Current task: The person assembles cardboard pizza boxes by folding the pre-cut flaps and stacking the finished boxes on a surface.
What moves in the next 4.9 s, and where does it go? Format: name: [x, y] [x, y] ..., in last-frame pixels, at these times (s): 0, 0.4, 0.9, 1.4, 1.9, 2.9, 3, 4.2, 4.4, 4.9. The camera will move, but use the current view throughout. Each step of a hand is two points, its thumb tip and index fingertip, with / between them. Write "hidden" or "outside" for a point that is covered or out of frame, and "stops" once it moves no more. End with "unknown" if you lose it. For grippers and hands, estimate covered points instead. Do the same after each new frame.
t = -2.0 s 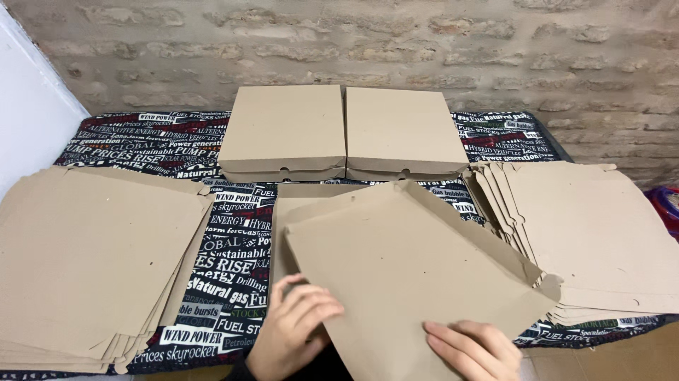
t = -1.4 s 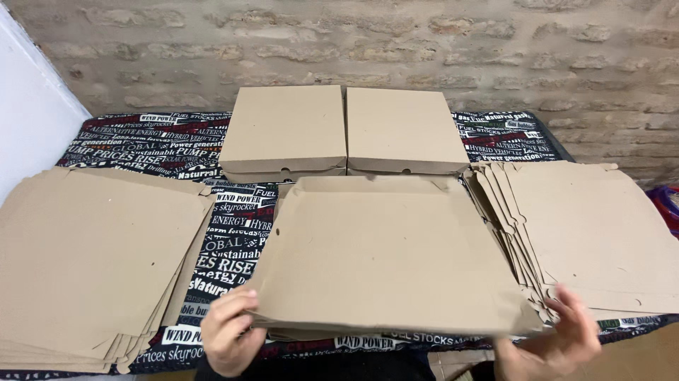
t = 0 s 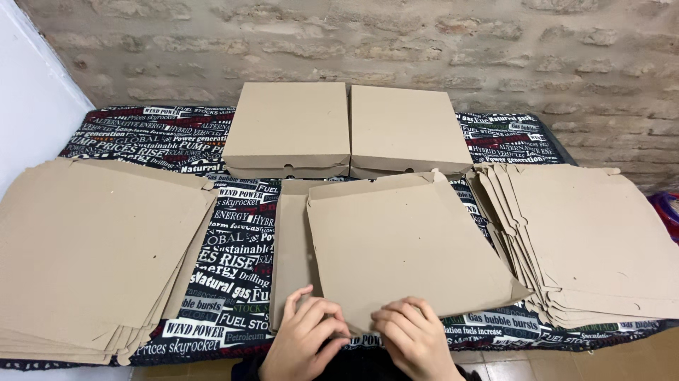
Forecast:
cardboard pizza box lid with loose flaps: [403, 250] [433, 286] [397, 258] [379, 253] [374, 256] [602, 215] [599, 226] [586, 223] stops
cardboard pizza box base with loose flaps: [294, 238] [294, 238] [294, 238] [294, 238] [294, 238] [350, 259] [351, 260] [384, 251] [391, 251] [410, 253]
left hand: [347, 336]/[342, 338] [311, 317]/[327, 297] [261, 305]/[261, 307] [315, 334]/[322, 328] [329, 358]/[323, 367] [296, 351]/[294, 324] [294, 345]/[294, 328] [279, 320]/[266, 289] [284, 311]/[282, 291] [341, 323]/[341, 298]
right hand: [380, 324]/[373, 324] [470, 368]/[462, 350] [508, 311]/[570, 315] [378, 314]/[363, 302] [449, 327]/[417, 285] [607, 263]/[631, 278] [599, 267]/[646, 282] [483, 279]/[489, 277] [489, 279]/[544, 250] [399, 302]/[399, 292]

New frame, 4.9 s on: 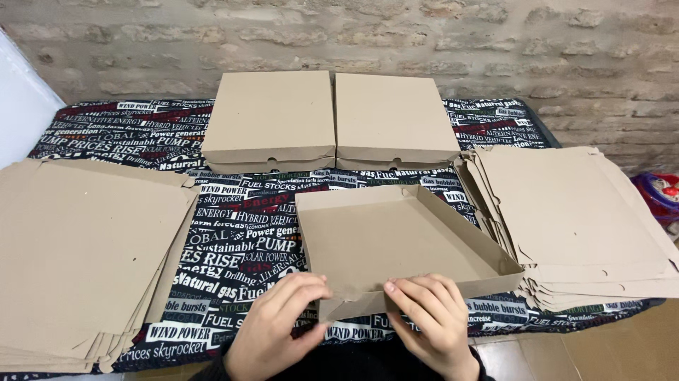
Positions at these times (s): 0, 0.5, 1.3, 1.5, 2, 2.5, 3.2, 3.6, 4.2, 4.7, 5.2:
cardboard pizza box base with loose flaps: [398, 246] [361, 248] [365, 266] [366, 265] [371, 259] [381, 254] [401, 280] [401, 268] [361, 242] [359, 251] [396, 288]
left hand: [329, 320]/[328, 294] [358, 350]/[337, 338] [298, 348]/[301, 347] [349, 356]/[350, 360] [258, 309]/[248, 293] [299, 322]/[310, 312] [297, 339]/[280, 279] [272, 301]/[266, 292] [293, 318]/[303, 313] [298, 329]/[294, 325] [286, 308]/[303, 293]
right hand: [388, 296]/[387, 287] [395, 308]/[385, 317] [434, 316]/[501, 310] [404, 343]/[381, 325] [478, 283]/[503, 261] [375, 303]/[363, 292] [494, 317]/[488, 289] [519, 283]/[514, 251] [395, 291]/[396, 278] [394, 306]/[379, 284] [477, 320]/[465, 313]

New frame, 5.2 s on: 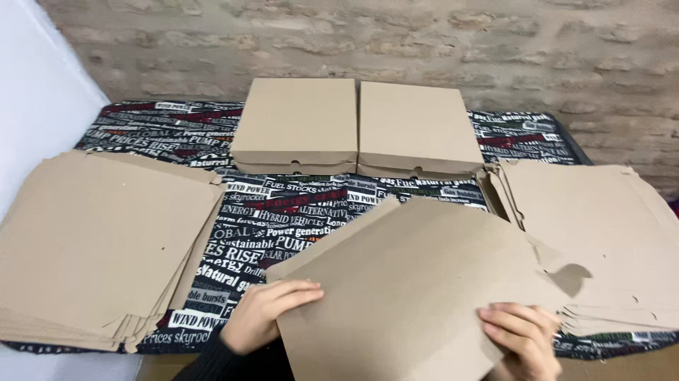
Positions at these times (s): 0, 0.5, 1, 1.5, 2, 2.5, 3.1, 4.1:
cardboard pizza box base with loose flaps: [414, 296] [152, 182] [92, 244] [85, 246] [63, 244] stops
folded cardboard pizza box lid: [297, 117] [297, 117] [297, 117] [297, 117] [297, 117] [302, 115] [295, 167] [393, 163]
left hand: [304, 308]/[321, 294] [125, 254]/[122, 264] [62, 311]/outside [63, 326]/outside [231, 174]/[208, 156] [246, 139]/[238, 139] [220, 252]/[211, 214] [291, 231]/[292, 198]
right hand: [497, 335]/[484, 327] [497, 283]/[559, 283] [449, 275]/[488, 248] [404, 261]/[427, 220] [358, 165]/[366, 148] [367, 141]/[356, 150] [383, 219]/[387, 204] [473, 244]/[481, 218]

